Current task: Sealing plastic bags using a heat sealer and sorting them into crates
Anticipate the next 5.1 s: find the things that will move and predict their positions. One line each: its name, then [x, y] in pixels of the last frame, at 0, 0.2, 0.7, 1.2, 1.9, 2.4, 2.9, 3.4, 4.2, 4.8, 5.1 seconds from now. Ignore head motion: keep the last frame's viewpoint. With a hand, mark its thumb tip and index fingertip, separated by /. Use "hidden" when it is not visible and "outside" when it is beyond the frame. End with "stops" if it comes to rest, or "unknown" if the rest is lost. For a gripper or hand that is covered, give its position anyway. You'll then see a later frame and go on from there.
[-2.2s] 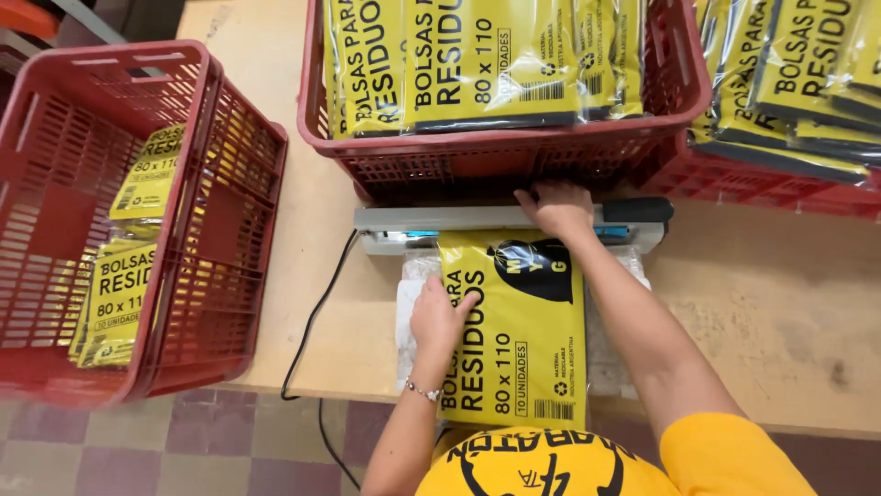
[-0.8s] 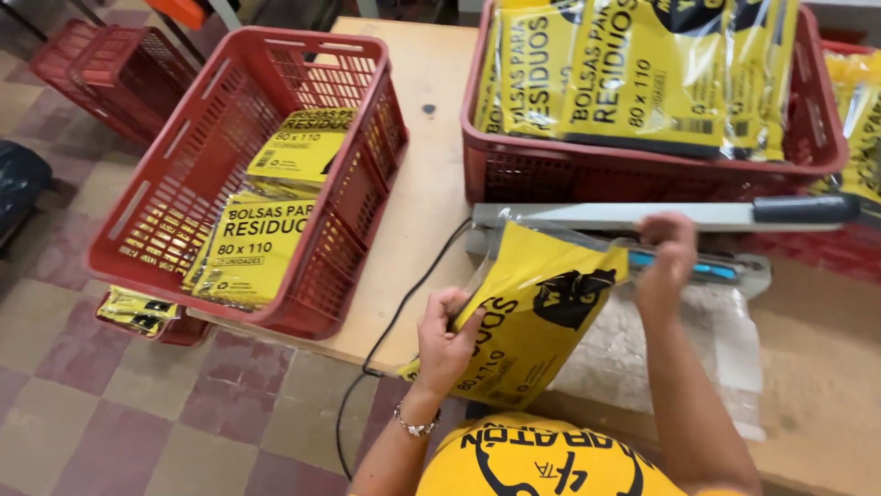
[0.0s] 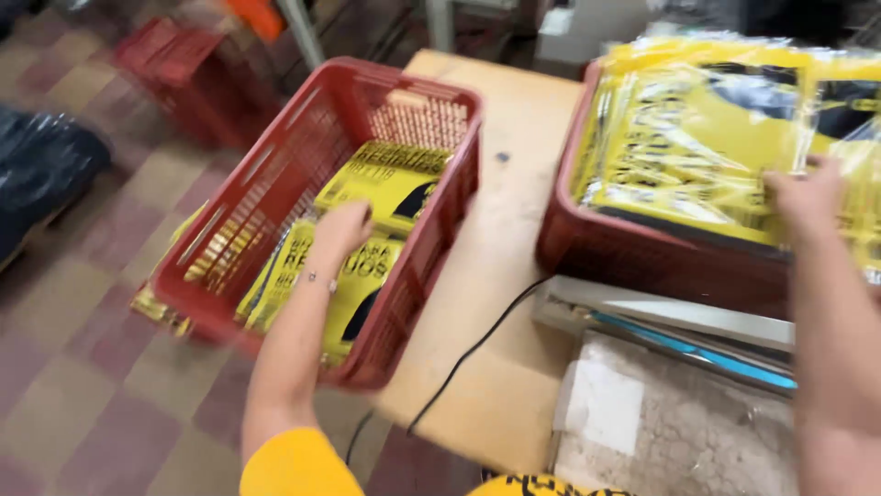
yellow pack of trash bags: [702, 145] [700, 147] [689, 175] stops
yellow pack of trash bags: [385, 186] [386, 186] [387, 183] [341, 136] [705, 436] [683, 449] [663, 457] [665, 448] [665, 456] [682, 454] [681, 456]
grey heat sealer arm with dark handle: [716, 320] [716, 320] [716, 320] [716, 320] [716, 320] [716, 320] [716, 320] [716, 320] [712, 340] stops
left hand: [368, 223]/[365, 220] [410, 249]/[409, 234] [412, 225]/[420, 218] [309, 52]/[313, 71] outside/[797, 486] [622, 371]/[600, 357] [613, 342]/[601, 343] [601, 333]/[589, 335] [609, 334]/[595, 337] [632, 380]/[606, 368] [631, 381]/[606, 368]
right hand: [766, 177]/[804, 158] [786, 179]/[816, 162] [773, 194]/[805, 169] [605, 337]/[608, 306] [720, 458]/[738, 445] [762, 417]/[776, 412] [761, 387]/[758, 384] [767, 381]/[770, 378] [718, 321]/[731, 335] [706, 327]/[721, 328] [704, 328]/[723, 329]

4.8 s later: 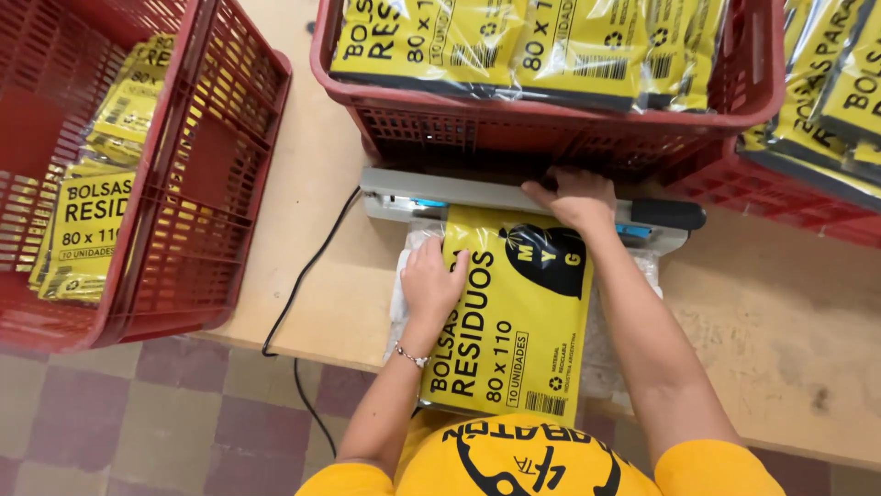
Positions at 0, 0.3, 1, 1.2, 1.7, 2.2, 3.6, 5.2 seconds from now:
yellow pack of trash bags: [509, 311] [509, 314] [510, 312] [510, 314] [512, 308] [520, 317] outside hidden
grey heat sealer arm with dark handle: [531, 197] [533, 198] [532, 198] [532, 198] [549, 192] [550, 172] stops
left hand: [466, 254]/[444, 248] [467, 255]/[446, 247] [468, 253]/[448, 248] [478, 263]/[447, 248] [479, 259]/[445, 240] [475, 286]/[465, 285] [452, 296]/[457, 310] [170, 184]/[176, 179]
right hand: [522, 185]/[550, 180] [523, 186]/[553, 181] [524, 186]/[553, 180] [525, 184]/[553, 181] [570, 147]/[557, 152] [583, 291]/[611, 269] outside unknown

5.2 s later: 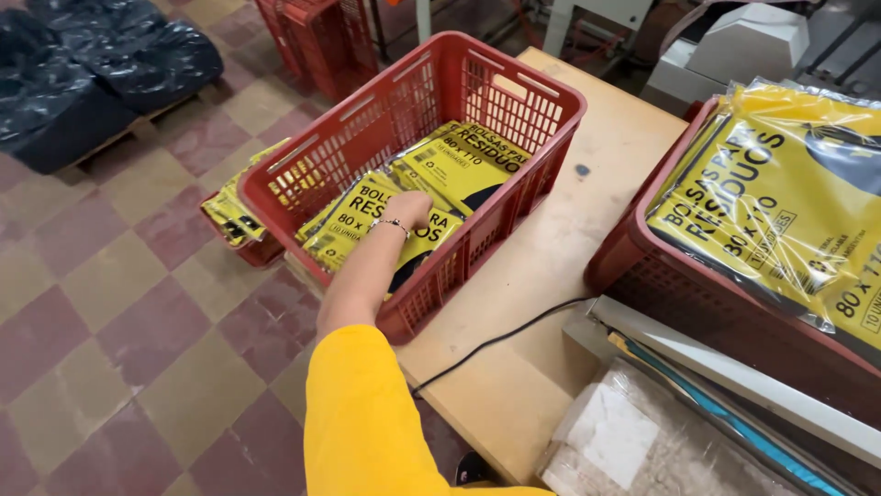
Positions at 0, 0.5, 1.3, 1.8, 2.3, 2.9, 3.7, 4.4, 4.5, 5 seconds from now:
yellow pack of trash bags: [365, 231] [378, 239] [800, 348] outside outside outside outside outside outside outside
grey heat sealer arm with dark handle: [771, 386] [771, 386] [771, 386] [771, 386] [771, 386] [771, 386] [803, 414] [726, 406] stops
left hand: [422, 220]/[424, 218] [427, 221]/[439, 207] [600, 261]/[574, 240] [648, 420]/[641, 426] [653, 389]/[642, 392] [631, 385]/[633, 376] [628, 377]/[627, 369] [633, 379]/[628, 372] [633, 381]/[626, 372] [642, 384]/[634, 375]

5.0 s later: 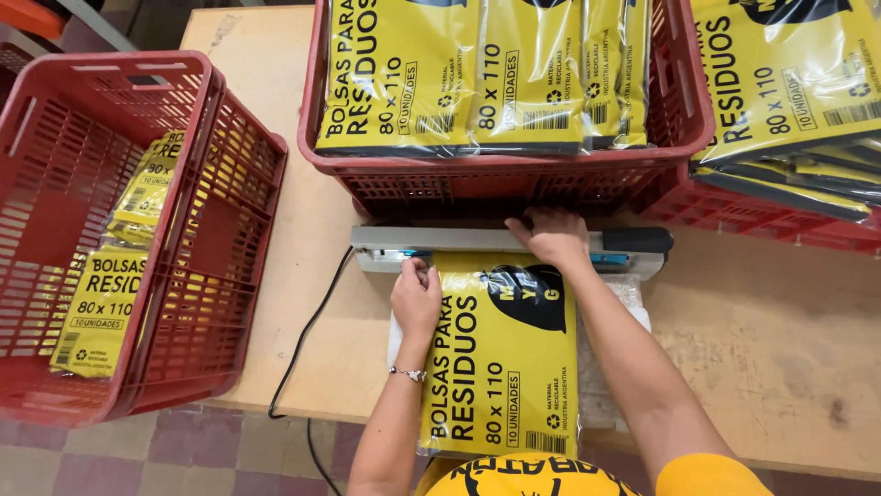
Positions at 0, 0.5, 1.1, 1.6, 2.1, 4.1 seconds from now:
yellow pack of trash bags: [99, 311] [99, 311] [99, 311] [99, 311] [99, 311] [161, 308]
grey heat sealer arm with dark handle: [512, 238] [511, 239] [511, 241] [511, 237] [531, 208] [531, 208]
left hand: [435, 271]/[425, 268] [432, 273]/[426, 269] [464, 312]/[426, 291] [467, 320]/[425, 295] [456, 319]/[448, 321] [221, 272]/[214, 257]
right hand: [506, 222]/[530, 223] [506, 222]/[529, 222] [505, 223]/[528, 223] [513, 217]/[527, 220] [551, 315]/[559, 297] [599, 234]/[591, 220]

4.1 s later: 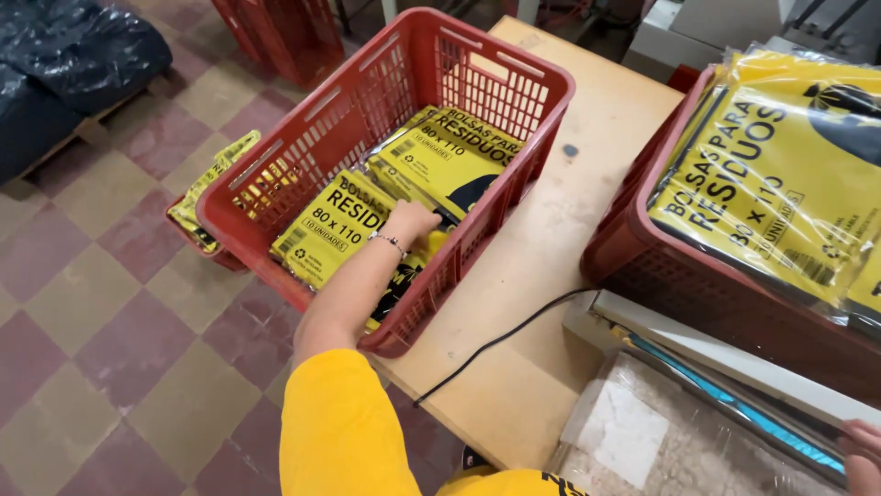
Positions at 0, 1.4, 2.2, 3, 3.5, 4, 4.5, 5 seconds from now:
yellow pack of trash bags: [351, 245] outside [683, 492] [681, 490] outside outside outside outside
grey heat sealer arm with dark handle: [764, 375] [764, 375] [764, 375] [862, 418] [744, 388] [750, 398] stops
left hand: [425, 249]/[426, 231] [678, 383]/[649, 381] [634, 371]/[635, 362] [632, 369]/[633, 358] [636, 368]/[633, 362] [664, 418]/[634, 388] [682, 439]/[644, 407] [686, 449]/[646, 412]
right hand: [861, 452]/[849, 429] outside [800, 447]/[806, 445] [879, 404]/[856, 390] [767, 373]/[775, 398] [754, 378]/[766, 397] [751, 378]/[761, 386] [751, 378]/[759, 390]

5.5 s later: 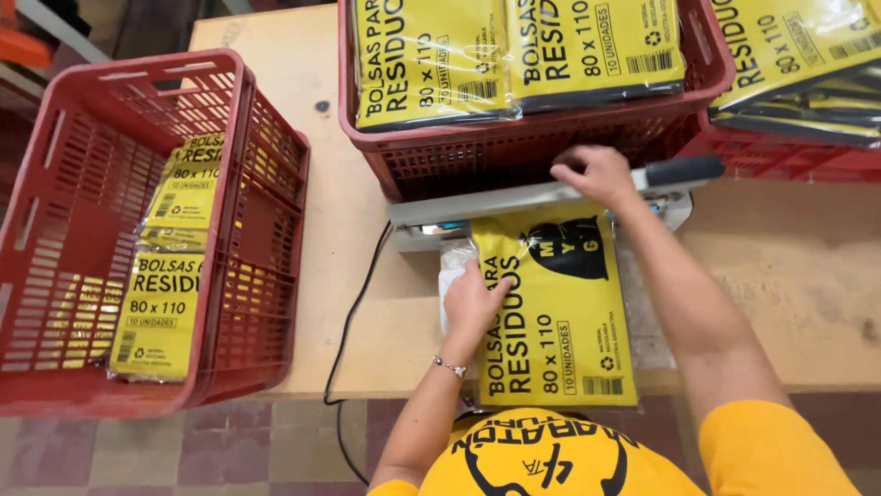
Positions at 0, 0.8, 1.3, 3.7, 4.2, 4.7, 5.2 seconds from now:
yellow pack of trash bags: [553, 306] [622, 310] outside hidden hidden hidden hidden
yellow pack of trash bags: [187, 186] hidden hidden [205, 190] [23, 162] [460, 366] [590, 309]
left hand: [515, 281]/[483, 269] [588, 302]/[577, 294] [855, 242]/[841, 212] [240, 164]/[251, 188] outside [455, 292]/[474, 305] [484, 255]/[489, 261]
right hand: [550, 167]/[555, 158] [675, 315]/[674, 297] outside [535, 287]/[531, 280] [440, 273]/[433, 253] [507, 288]/[515, 262] [622, 283]/[621, 264]

